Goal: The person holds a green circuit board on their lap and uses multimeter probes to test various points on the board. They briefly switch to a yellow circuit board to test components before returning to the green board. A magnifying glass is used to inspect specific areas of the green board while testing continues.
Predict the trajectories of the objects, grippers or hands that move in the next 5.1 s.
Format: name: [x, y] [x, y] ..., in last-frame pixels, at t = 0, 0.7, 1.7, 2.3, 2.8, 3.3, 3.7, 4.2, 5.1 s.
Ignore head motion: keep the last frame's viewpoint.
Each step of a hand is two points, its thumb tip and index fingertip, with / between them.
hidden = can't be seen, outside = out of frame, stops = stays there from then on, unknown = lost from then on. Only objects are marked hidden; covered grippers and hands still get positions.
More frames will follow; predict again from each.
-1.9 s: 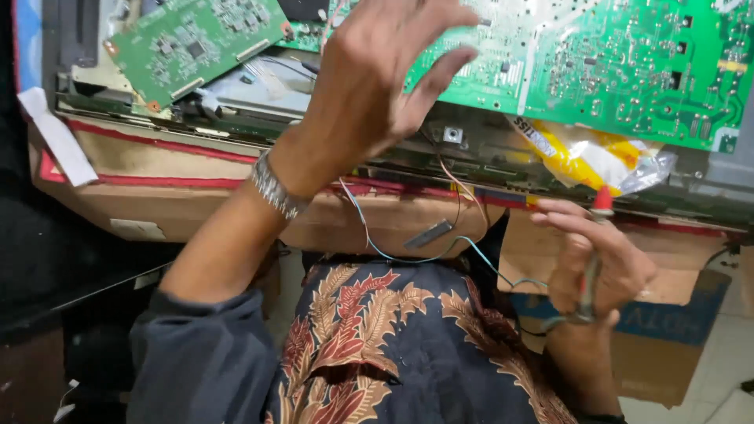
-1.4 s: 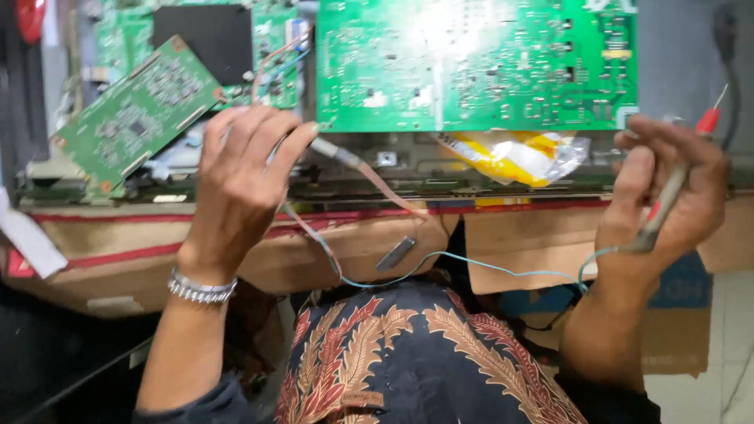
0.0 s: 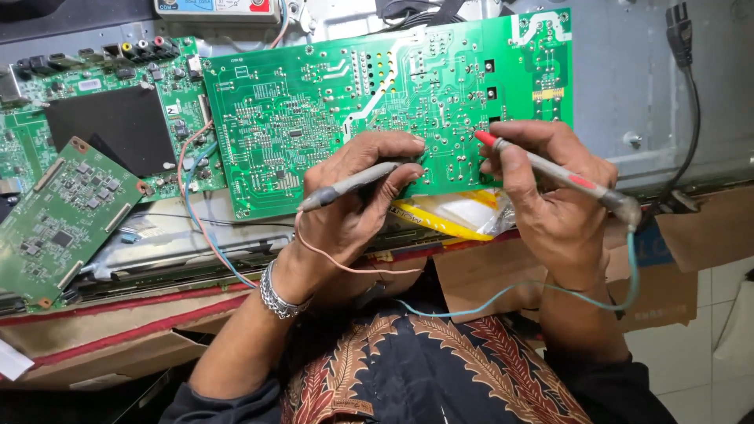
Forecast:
red-tipped multimeter probe: [554, 172] [552, 183] [554, 182] [556, 182] [550, 187] [553, 101] [555, 108] stops
grey black-tipped multimeter probe: [351, 184] [364, 186] [359, 180] [365, 179] [362, 182] [364, 91] [360, 99] [375, 92] [373, 98]
left hand: [415, 171]/[416, 150] [420, 178]/[425, 162] [418, 176]/[424, 163] [417, 178]/[420, 164] [424, 171]/[436, 161] [428, 91]/[427, 81] [426, 100]/[424, 88] stops
right hand: [520, 143]/[502, 123] [499, 156]/[487, 155] [502, 157]/[488, 160] [502, 154]/[487, 159] [501, 156]/[485, 157] [501, 80]/[484, 80] [492, 88]/[476, 96] stops

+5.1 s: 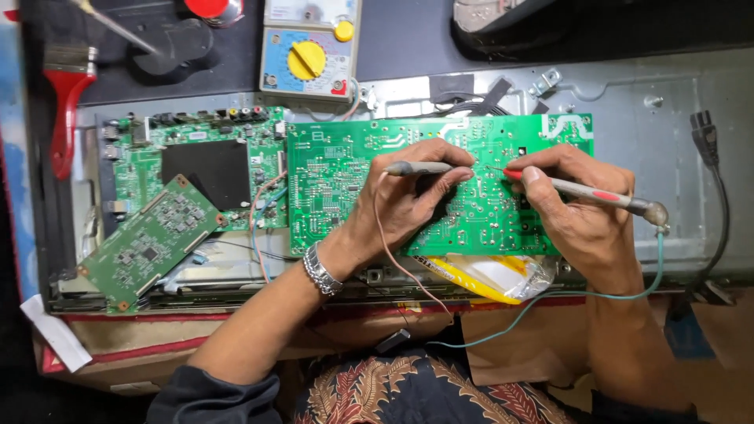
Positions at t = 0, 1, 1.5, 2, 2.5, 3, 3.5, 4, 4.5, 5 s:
large green and yellow circuit board: [442, 186] [434, 188] [467, 163] [379, 116] [380, 109] [382, 113] [383, 117] [389, 117] [401, 122] [391, 119]
red-tipped multimeter probe: [582, 192] [613, 221] [742, 233] [574, 160] [579, 151] [578, 154] [577, 157] [576, 155] [594, 164] [582, 161]
grey black-tipped multimeter probe: [423, 168] [295, 251] [239, 251] hidden hidden hidden hidden hidden hidden hidden
left hand: [469, 172]/[466, 164] [298, 210]/[284, 182] [259, 187]/[215, 166] [196, 115]/[199, 125] [195, 100]/[202, 116] [204, 118]/[204, 124] [183, 139]/[202, 144] [182, 141]/[204, 142] [186, 123]/[200, 130] [186, 134]/[197, 140]
right hand: [527, 167]/[512, 172] [586, 184]/[593, 162] [681, 181]/outside [548, 136]/[548, 145] [553, 137]/[544, 134] [553, 136]/[547, 132] [546, 138]/[543, 131] [562, 128]/[544, 132] [565, 158]/[557, 144] [558, 143]/[546, 136]

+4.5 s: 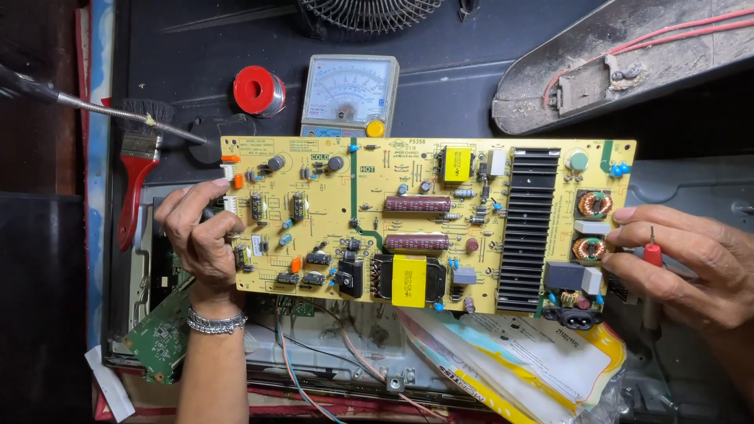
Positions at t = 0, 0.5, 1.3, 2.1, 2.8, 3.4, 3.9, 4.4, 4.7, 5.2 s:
large green and yellow circuit board: [424, 226] [415, 221] [411, 216] [417, 218] [438, 239] [455, 289] [443, 284] [444, 284] [451, 267] [455, 269]
red-tipped multimeter probe: [653, 289] [638, 278] [648, 271] [657, 275] outside [717, 367] [684, 354] [680, 352] [683, 355] [689, 359]
grey black-tipped multimeter probe: hidden hidden hidden hidden [198, 401] [281, 347] [268, 351] [288, 354] outside [328, 407]
left hand: [219, 219]/[234, 219] [219, 229]/[230, 231] [219, 230]/[241, 225] [227, 216]/[241, 216] [214, 310]/[201, 305] [312, 307]/[319, 294] [299, 315]/[311, 286] [300, 312]/[297, 282] [249, 363]/[260, 301] [401, 380]/[397, 346]
right hand: [616, 275]/[606, 255] [607, 251]/[593, 242] [609, 243]/[602, 237] [617, 234]/[608, 233] [724, 258]/outside [647, 295]/[657, 278] [626, 289]/[629, 269] [625, 292]/[628, 272] [627, 290]/[630, 271] [629, 294]/[645, 269]

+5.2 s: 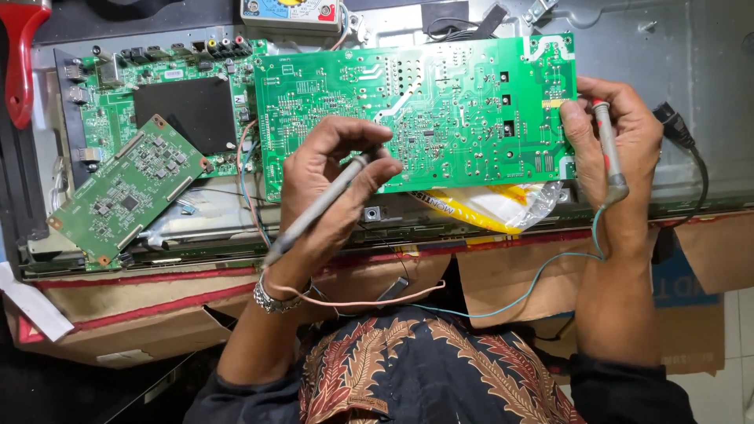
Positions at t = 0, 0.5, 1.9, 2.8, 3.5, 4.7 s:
red-tipped multimeter probe: [609, 148] [618, 153] [544, 152] [532, 156] [541, 157] [565, 141]
grey black-tipped multimeter probe: [318, 206] [339, 163] [349, 188] stops
left hand: [389, 160]/[379, 143] [405, 137]/[407, 130] [398, 149]/[402, 138] stops
right hand: [566, 103]/[577, 83] [563, 110]/[581, 90] [500, 119]/[502, 105] [493, 127]/[494, 113] [506, 122]/[509, 109] [523, 103]/[526, 97]

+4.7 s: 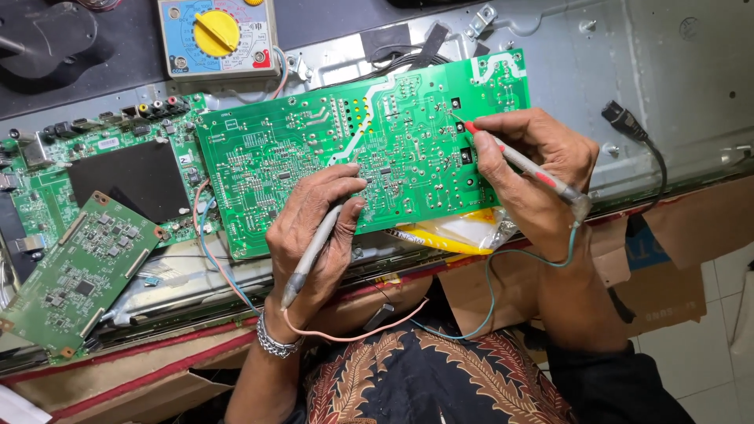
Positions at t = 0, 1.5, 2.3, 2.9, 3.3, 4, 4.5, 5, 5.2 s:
red-tipped multimeter probe: [525, 166] [488, 175] [499, 186] [506, 182] [496, 181] [490, 181] [498, 191] stops
right hand: [479, 132]/[480, 124] [439, 153]/[438, 141] [454, 151]/[455, 141] [467, 142]/[469, 137] [455, 149]/[455, 140] [444, 152]/[445, 144] [445, 164]/[443, 163] stops

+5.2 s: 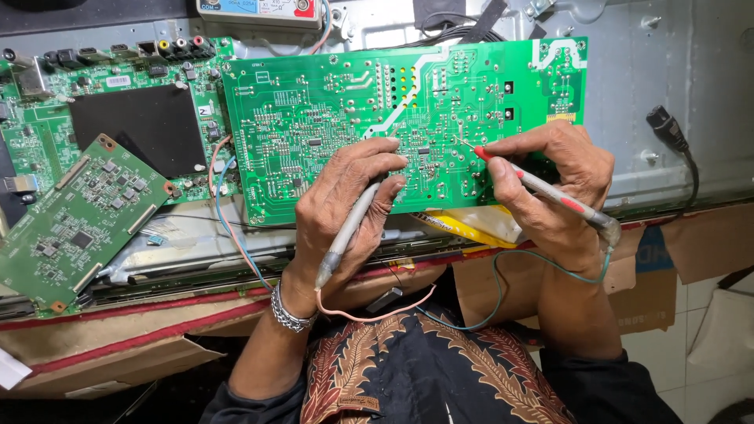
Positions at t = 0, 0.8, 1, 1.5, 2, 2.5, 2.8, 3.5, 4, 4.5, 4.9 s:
red-tipped multimeter probe: [544, 188] [541, 197] [541, 199] [536, 207] [527, 217] [524, 205] [511, 204] [509, 205] [527, 182] stops
grey black-tipped multimeter probe: [348, 231] [348, 227] [347, 226] [341, 220] [343, 223] [342, 227] [344, 227] [344, 209] [366, 202] [374, 211] [381, 207]
left hand: [400, 179]/[403, 163] [399, 179]/[402, 163] [400, 180]/[402, 163] [399, 190]/[393, 168] [398, 188]/[397, 172] [396, 182]/[397, 166] [399, 180]/[398, 164] [414, 173]/[409, 153] [428, 170]/[421, 151] [433, 175]/[431, 162] [433, 176]/[432, 163]
right hand: [491, 152]/[490, 152] [485, 161]/[482, 164] [485, 166]/[481, 168] [478, 176]/[475, 177] [466, 180]/[469, 180] [473, 170]/[477, 165] [464, 167]/[465, 159] [461, 170]/[464, 157] [470, 152]/[466, 141] [468, 155]/[467, 150] [464, 152]/[464, 144]

